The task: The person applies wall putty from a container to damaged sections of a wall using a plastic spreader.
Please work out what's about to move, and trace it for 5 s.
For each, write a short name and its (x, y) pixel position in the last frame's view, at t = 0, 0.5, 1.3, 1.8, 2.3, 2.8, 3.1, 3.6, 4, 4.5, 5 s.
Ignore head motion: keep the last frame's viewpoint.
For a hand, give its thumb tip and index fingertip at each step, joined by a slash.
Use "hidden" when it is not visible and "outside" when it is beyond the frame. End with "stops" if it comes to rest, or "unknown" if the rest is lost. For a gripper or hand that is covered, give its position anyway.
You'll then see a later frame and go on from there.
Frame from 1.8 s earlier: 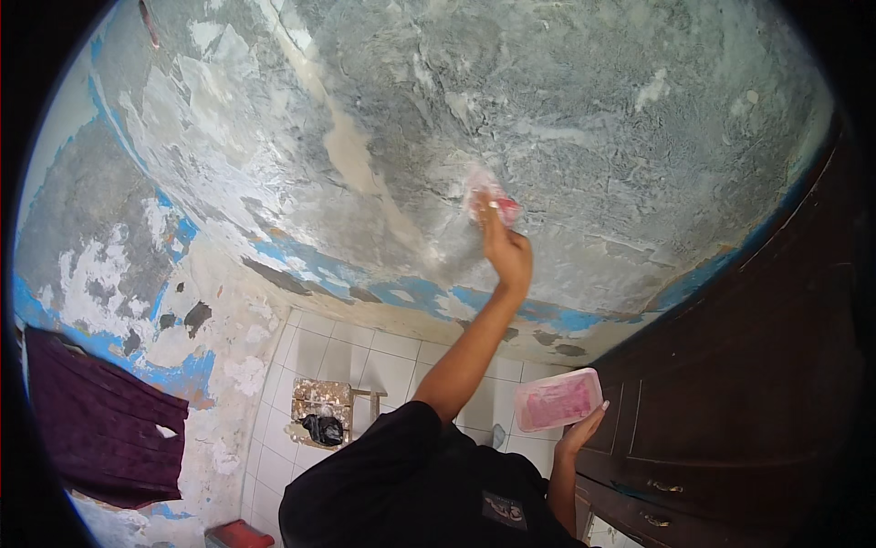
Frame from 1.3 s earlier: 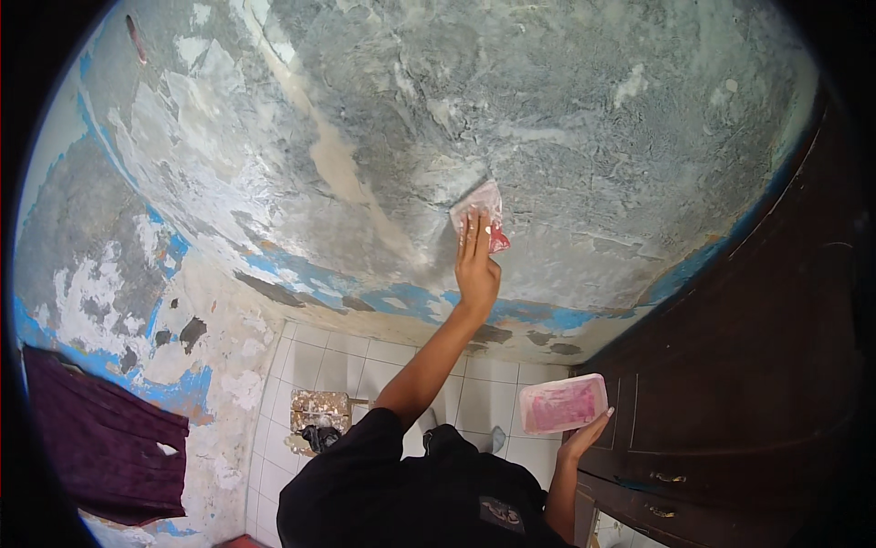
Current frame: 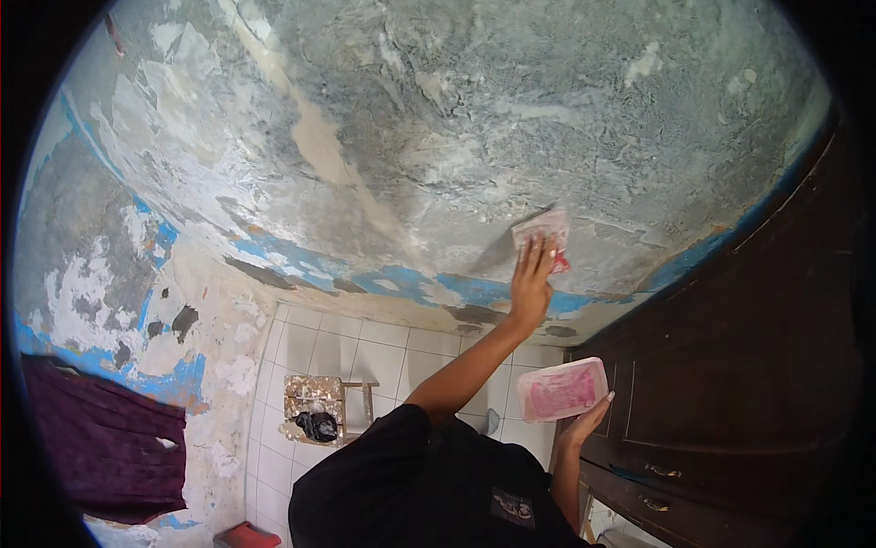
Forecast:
red plastic putty spreader: (542, 240) (495, 234) (492, 229) (476, 244) (501, 259) (511, 207) (495, 250) (498, 238) (466, 207) (440, 247) (518, 243)
pink rectangular putty container: (563, 390) (567, 392) (557, 394) (561, 399) (553, 406) (548, 393) (553, 401) (559, 398) (563, 404) (556, 393) (556, 400)
left hand: (535, 275)/(546, 235) (498, 265)/(493, 230) (505, 265)/(492, 227) (485, 281)/(474, 242) (495, 282)/(507, 255) (510, 237)/(526, 208) (492, 281)/(500, 250) (493, 262)/(511, 234) (469, 242)/(476, 210) (462, 274)/(447, 242) (520, 276)/(516, 237)
right hand: (610, 400)/(605, 389) (612, 397)/(610, 388) (606, 398)/(603, 389) (608, 406)/(603, 395) (600, 410)/(594, 402) (596, 400)/(587, 390) (596, 408)/(596, 399) (604, 410)/(599, 401) (607, 410)/(601, 402) (602, 398)/(593, 389) (604, 407)/(595, 398)

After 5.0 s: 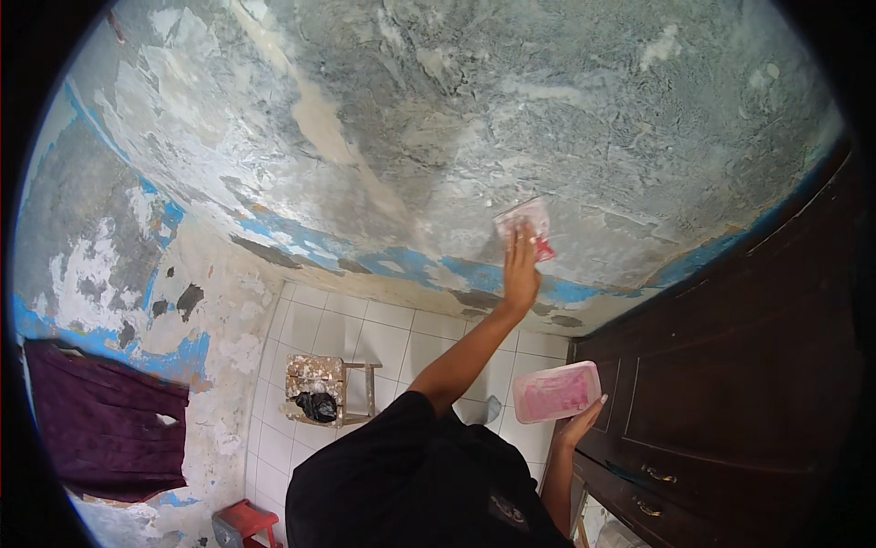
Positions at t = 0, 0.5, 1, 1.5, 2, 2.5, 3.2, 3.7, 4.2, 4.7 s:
red plastic putty spreader: (526, 229) (515, 264) (493, 336) (502, 353) (499, 347) (449, 335) (399, 312) (405, 303) (406, 303) (405, 289)
pink rectangular putty container: (557, 392) (557, 392) (528, 381) (520, 363) (485, 345) (441, 328) (416, 317) stops
left hand: (527, 263)/(524, 222) (512, 301)/(520, 266) (471, 356)/(483, 342) (486, 369)/(496, 354) (479, 362)/(499, 339) (432, 344)/(455, 329) (378, 315)/(388, 307) (385, 308)/(395, 297) (392, 310)/(399, 295) (390, 299)/(396, 287)
right hand: (605, 403)/(597, 392) (604, 399)/(595, 390) (574, 379)/(567, 371) (566, 363)/(556, 344) (538, 350)/(530, 332) (494, 331)/(488, 314) (459, 311)/(458, 294) (458, 308)/(460, 290) stops

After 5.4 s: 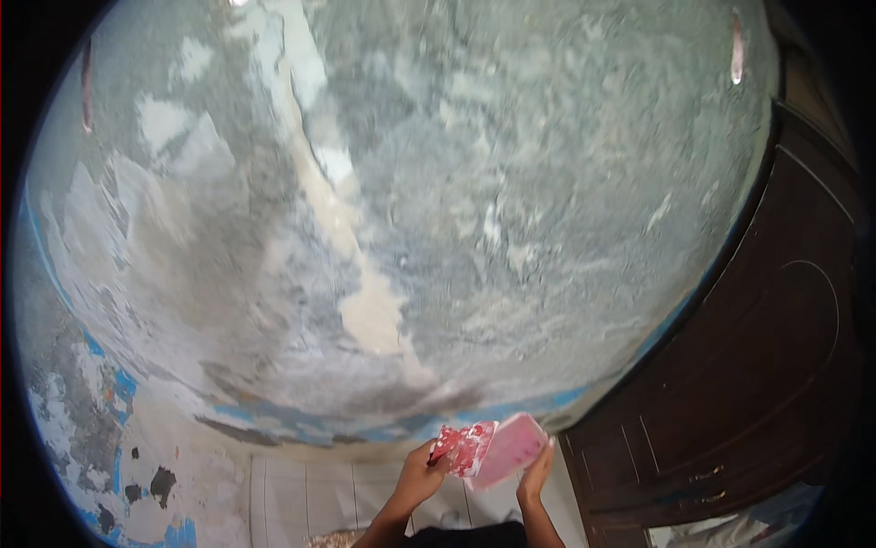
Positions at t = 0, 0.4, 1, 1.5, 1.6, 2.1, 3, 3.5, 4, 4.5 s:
red plastic putty spreader: (464, 448) (455, 226) (483, 113) (526, 53) (549, 113) (487, 139) (470, 94) (460, 32) (474, 101) (483, 29)
pink rectangular putty container: (504, 451) (511, 453) (520, 449) (531, 447) (528, 447) stops
left hand: (452, 451)/(451, 445) (413, 267)/(436, 221) (481, 170)/(511, 123) (513, 113)/(546, 63) (532, 161)/(572, 114) (474, 180)/(515, 131) (452, 144)/(495, 94) (447, 98)/(477, 46) (454, 147)/(492, 94) (457, 92)/(493, 30)
right hand: (548, 444)/(541, 434) (554, 444)/(543, 439) (560, 441)/(553, 437) (566, 440)/(563, 433) (568, 439)/(564, 431) (564, 434)/(561, 426) (565, 434)/(558, 427) stops

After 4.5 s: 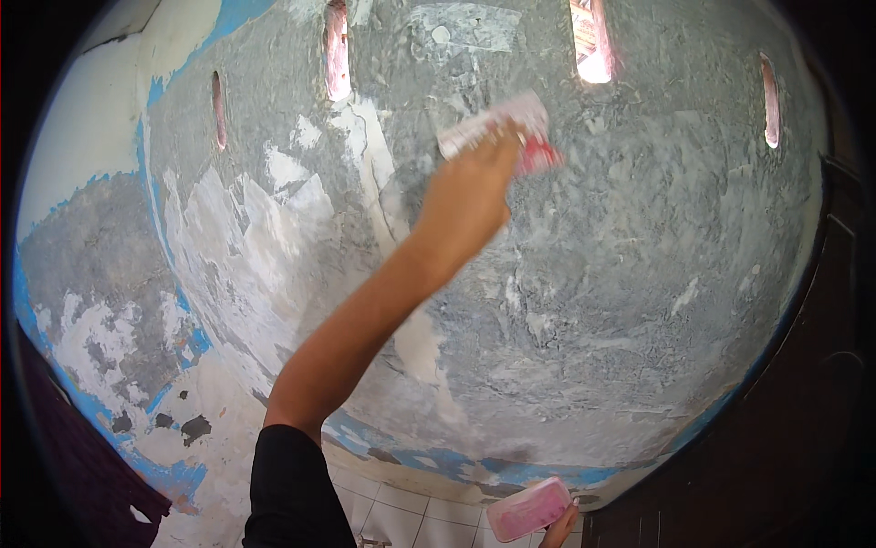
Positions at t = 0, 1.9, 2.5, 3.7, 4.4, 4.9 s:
red plastic putty spreader: (501, 136) (454, 74) (549, 373) (514, 464) (509, 470) (494, 449)
pink rectangular putty container: (528, 510) (537, 515) (537, 502) (527, 486) (529, 488) (528, 479)
left hand: (483, 187)/(507, 137) (461, 137)/(479, 86) (534, 381)/(544, 369) (495, 475)/(502, 466) (495, 475)/(500, 467) (474, 452)/(479, 444)
right hand: (571, 508)/(566, 501) (577, 516)/(573, 509) (590, 505)/(584, 490) (562, 488)/(567, 479) (566, 489)/(572, 478) (569, 484)/(575, 474)

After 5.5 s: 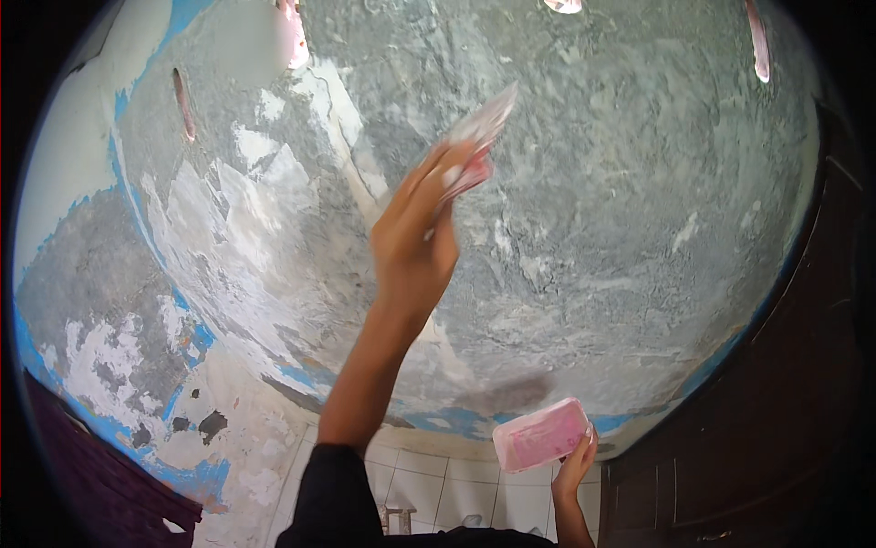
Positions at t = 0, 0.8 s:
red plastic putty spreader: (474, 142) (450, 70)
left hand: (442, 193)/(454, 148) (445, 133)/(448, 79)

